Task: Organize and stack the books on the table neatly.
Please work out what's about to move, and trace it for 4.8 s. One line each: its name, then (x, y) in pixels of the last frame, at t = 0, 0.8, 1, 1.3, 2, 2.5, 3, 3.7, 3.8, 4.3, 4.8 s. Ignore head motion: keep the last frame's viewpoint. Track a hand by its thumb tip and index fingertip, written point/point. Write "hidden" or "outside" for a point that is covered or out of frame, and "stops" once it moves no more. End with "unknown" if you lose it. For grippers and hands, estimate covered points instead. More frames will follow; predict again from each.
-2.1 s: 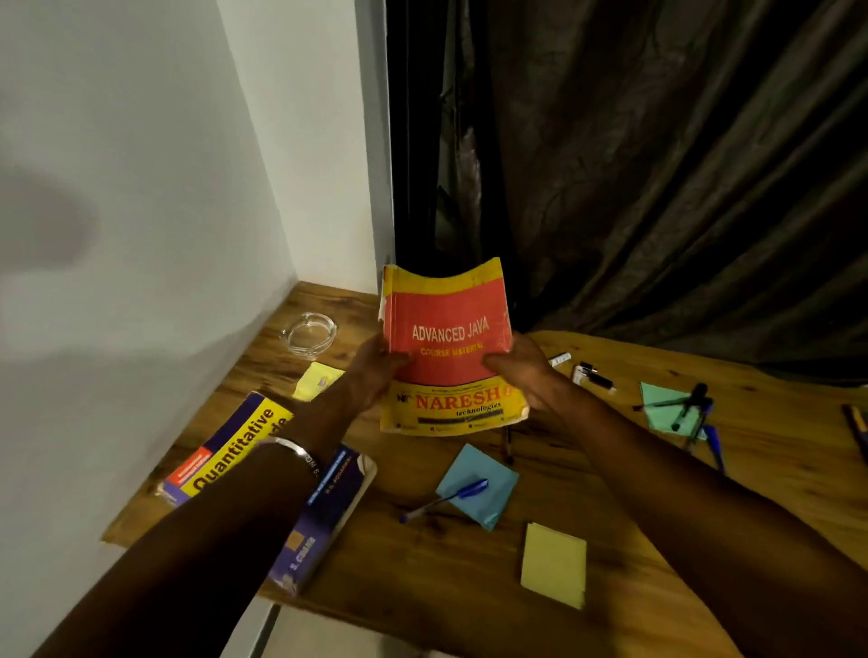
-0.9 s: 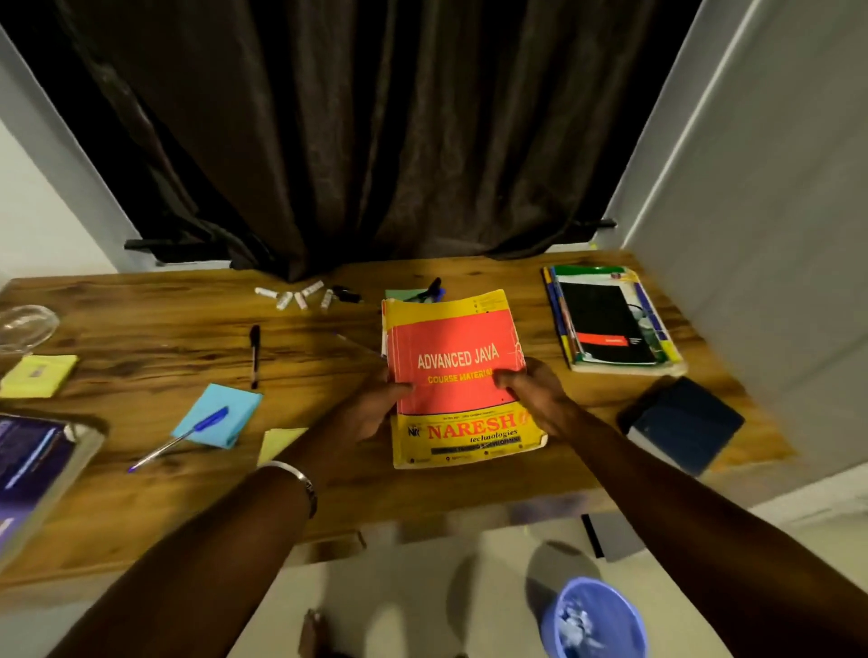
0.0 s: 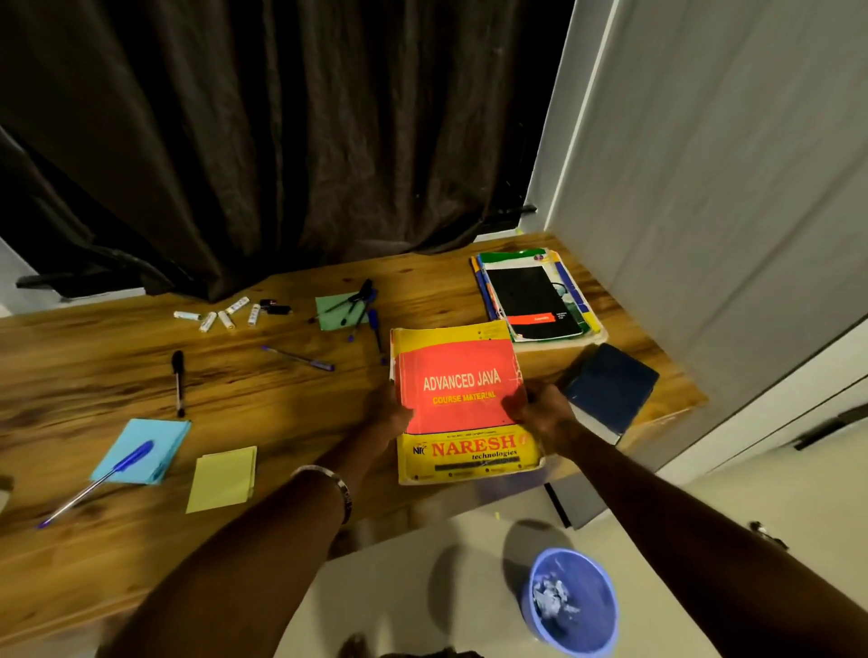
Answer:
red and yellow Advanced Java book: (464, 402) (483, 390) stops
purple Quantitative Aptitude book: outside outside outside outside outside outside outside (117, 406) (171, 391) (383, 370) (457, 400)
left hand: (415, 405)/(411, 396) (273, 412)/(263, 392) (180, 433)/(158, 417) outside outside outside outside (44, 447)/(54, 424) (107, 428)/(117, 407) (347, 391)/(345, 374) (419, 412)/(415, 383)
right hand: (495, 394)/(500, 390) (354, 398)/(354, 358) (272, 405)/(265, 363) (101, 455)/(111, 421) outside outside outside (133, 401)/(139, 407) (186, 388)/(195, 397) (410, 379)/(414, 389) (491, 420)/(497, 400)

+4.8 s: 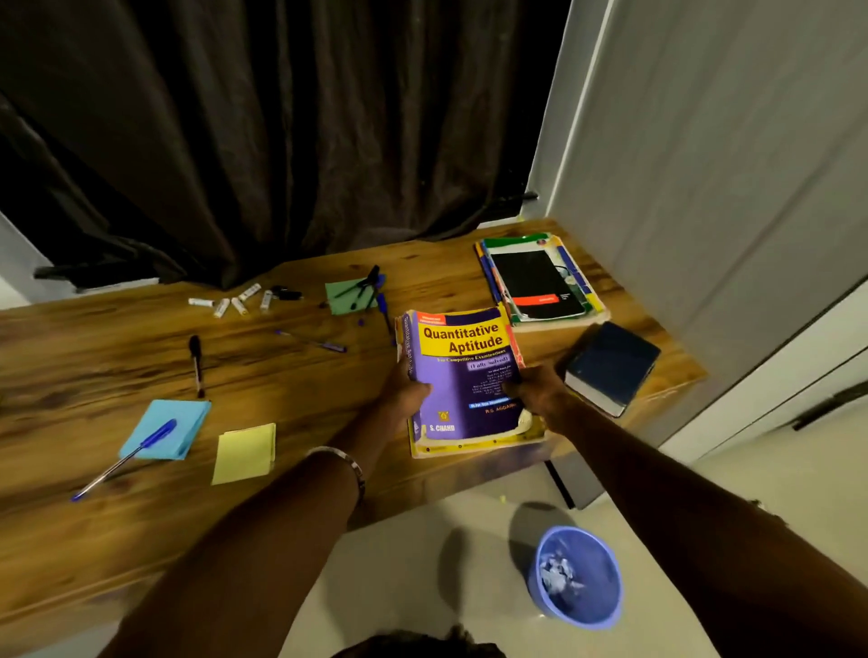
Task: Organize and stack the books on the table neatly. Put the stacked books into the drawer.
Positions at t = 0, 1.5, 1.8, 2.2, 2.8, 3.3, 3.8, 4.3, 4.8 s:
small dark blue book: (613, 366) (616, 363) (615, 361) (557, 334) (449, 367) (451, 377) stops
wooden drawer: (509, 464) (509, 464) (509, 464) (509, 464) (509, 464) (509, 464) (509, 464) (509, 464) (474, 464)
left hand: (430, 388)/(425, 361) (594, 367)/(578, 363) (600, 360)/(573, 353) (551, 351)/(540, 331) (446, 388)/(436, 370) (446, 394)/(433, 376) (431, 400)/(423, 407) (514, 473)/(525, 480) (467, 470)/(489, 466)
right hand: (500, 394)/(504, 376) (626, 379)/(627, 390) (619, 372)/(609, 384) (572, 347)/(569, 354) (470, 386)/(475, 380) (469, 390)/(484, 385) (505, 398)/(517, 411) (599, 448)/(614, 455) (601, 425)/(566, 439)

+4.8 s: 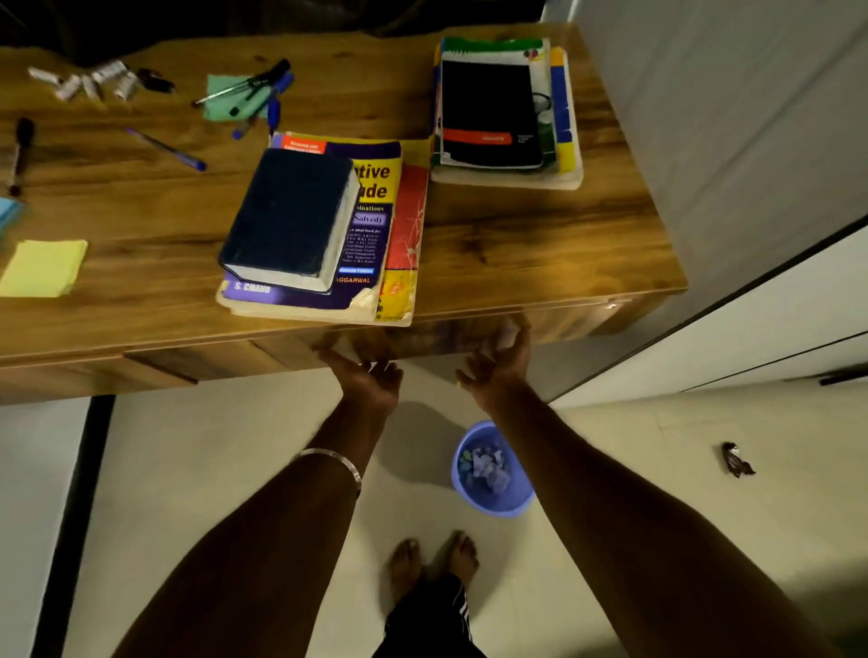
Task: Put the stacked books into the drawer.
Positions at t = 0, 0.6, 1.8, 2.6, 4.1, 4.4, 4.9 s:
wooden drawer: (400, 342) (390, 366) (396, 450) (401, 485) (377, 487) stops
left hand: (324, 342)/(375, 345) (321, 379)/(381, 364) (320, 594)/(388, 536) (389, 615)/(400, 606) (192, 253)/(202, 270) (198, 207)/(215, 248) (240, 198)/(261, 224)
right hand: (522, 325)/(485, 335) (538, 357)/(488, 351) (589, 556)/(515, 516) (532, 609)/(533, 594) (365, 273)/(419, 277) (359, 254)/(377, 261) (366, 227)/(375, 242)

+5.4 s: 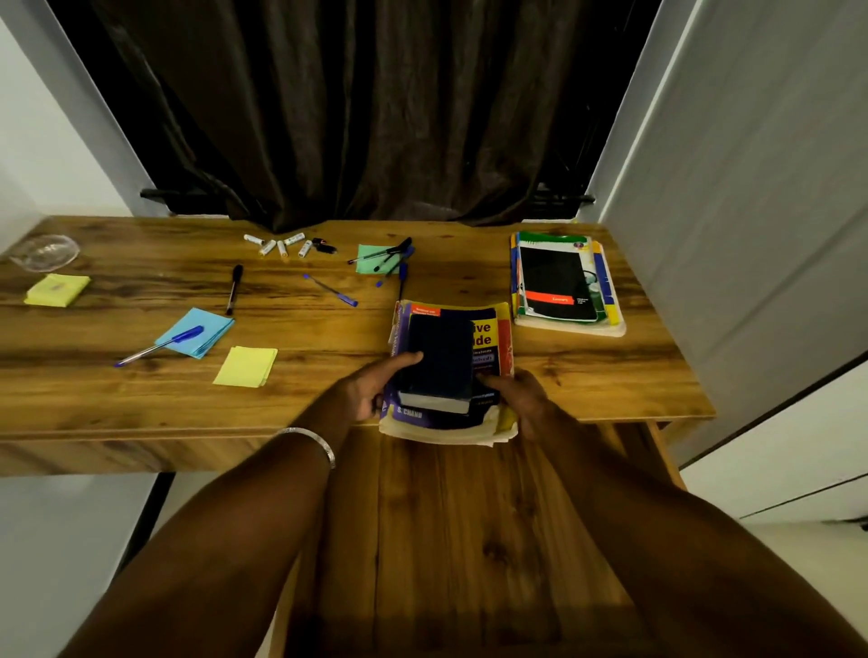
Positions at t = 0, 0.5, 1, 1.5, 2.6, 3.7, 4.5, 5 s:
red and yellow Advanced Java book: (506, 361) (508, 372) (531, 412) (538, 482) (463, 500) (455, 505) (439, 502) (439, 502)
purple Quantitative Aptitude book: (450, 372) (450, 385) (467, 428) (468, 504) (402, 522) (394, 520) (396, 511) (396, 511)
small dark blue book: (438, 360) (434, 376) (455, 430) (455, 530) (384, 532) (375, 537) (384, 535) (384, 535)
left hand: (431, 361)/(420, 370) (421, 380)/(418, 387) (441, 444)/(440, 442) (442, 573)/(428, 543) (364, 547)/(359, 541) (354, 544)/(351, 544) (428, 475)/(410, 435) (539, 372)/(511, 343)
right hand: (474, 372)/(489, 373) (477, 401)/(496, 393) (509, 460)/(522, 440) (525, 578)/(527, 539) (432, 554)/(451, 533) (446, 560)/(445, 549) (487, 491)/(494, 462) (606, 374)/(611, 354)

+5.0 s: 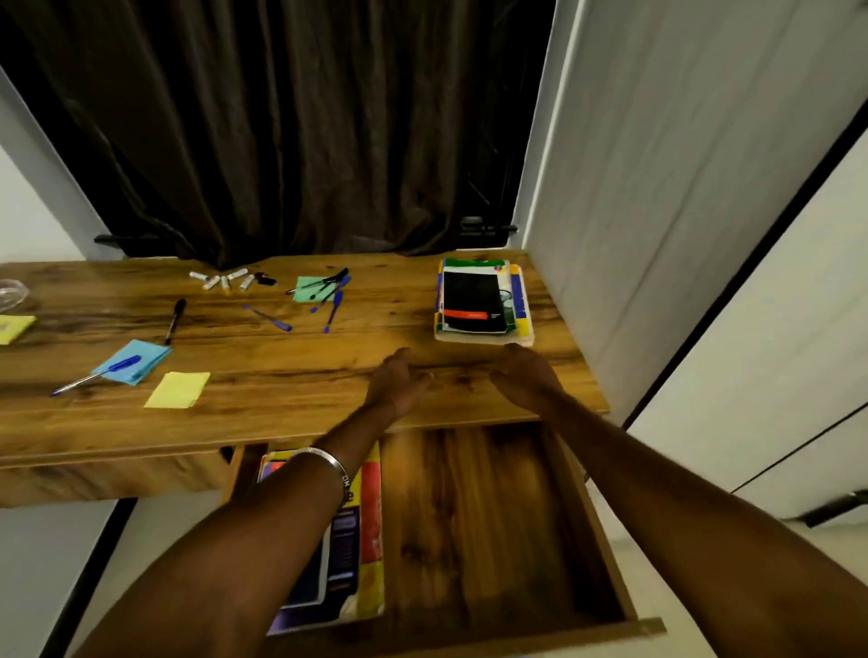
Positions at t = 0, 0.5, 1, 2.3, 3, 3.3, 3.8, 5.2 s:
stack of notebooks with black cover on top: (480, 300) (480, 294) (479, 304) (479, 310) (495, 383) (504, 439) (517, 522) (502, 515)
left hand: (433, 374)/(413, 351) (460, 310)/(448, 303) (457, 296)/(445, 303) (454, 316)/(443, 309) (461, 409)/(450, 414) (472, 470)/(465, 473) (483, 557)/(473, 553) (471, 532)/(459, 523)
right hand: (490, 372)/(499, 356) (501, 321)/(517, 309) (491, 310)/(518, 311) (496, 321)/(520, 314) (533, 415)/(547, 393) (553, 478)/(567, 448) (567, 573)/(569, 516) (541, 547)/(548, 514)

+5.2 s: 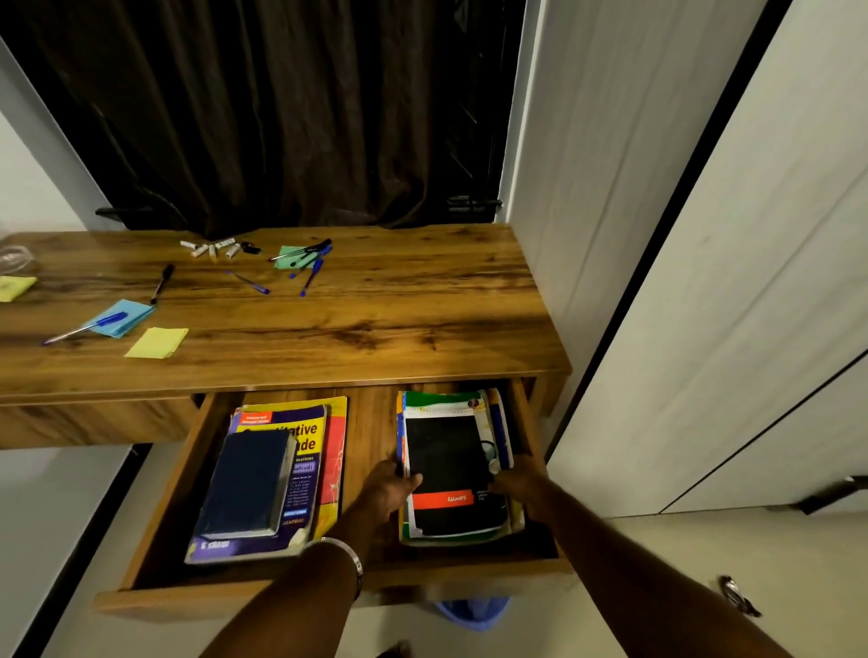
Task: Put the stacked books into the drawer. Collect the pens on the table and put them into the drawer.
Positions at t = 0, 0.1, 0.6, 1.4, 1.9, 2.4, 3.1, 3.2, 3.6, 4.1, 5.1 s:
wooden drawer: (355, 499) (355, 499) (355, 499) (355, 499) (369, 494) (370, 488) (371, 440) (371, 434) (371, 415) (378, 401) (362, 402)
left hand: (420, 476)/(412, 470) (417, 479)/(410, 476) (409, 493)/(414, 480) (364, 532)/(369, 515) (301, 587)/(303, 586) (287, 584)/(297, 569) (315, 465)/(316, 462) (318, 452)/(316, 448) (324, 417)/(324, 409) (330, 398)/(330, 387) (296, 367)/(286, 350)
right hand: (485, 491)/(500, 465) (490, 493)/(503, 467) (490, 489)/(499, 462) (450, 532)/(460, 507) (402, 604)/(408, 616) (388, 593)/(388, 588) (394, 477)/(395, 471) (395, 464)/(394, 459) (399, 420)/(395, 418) (401, 397)/(401, 395) (363, 360)/(370, 346)

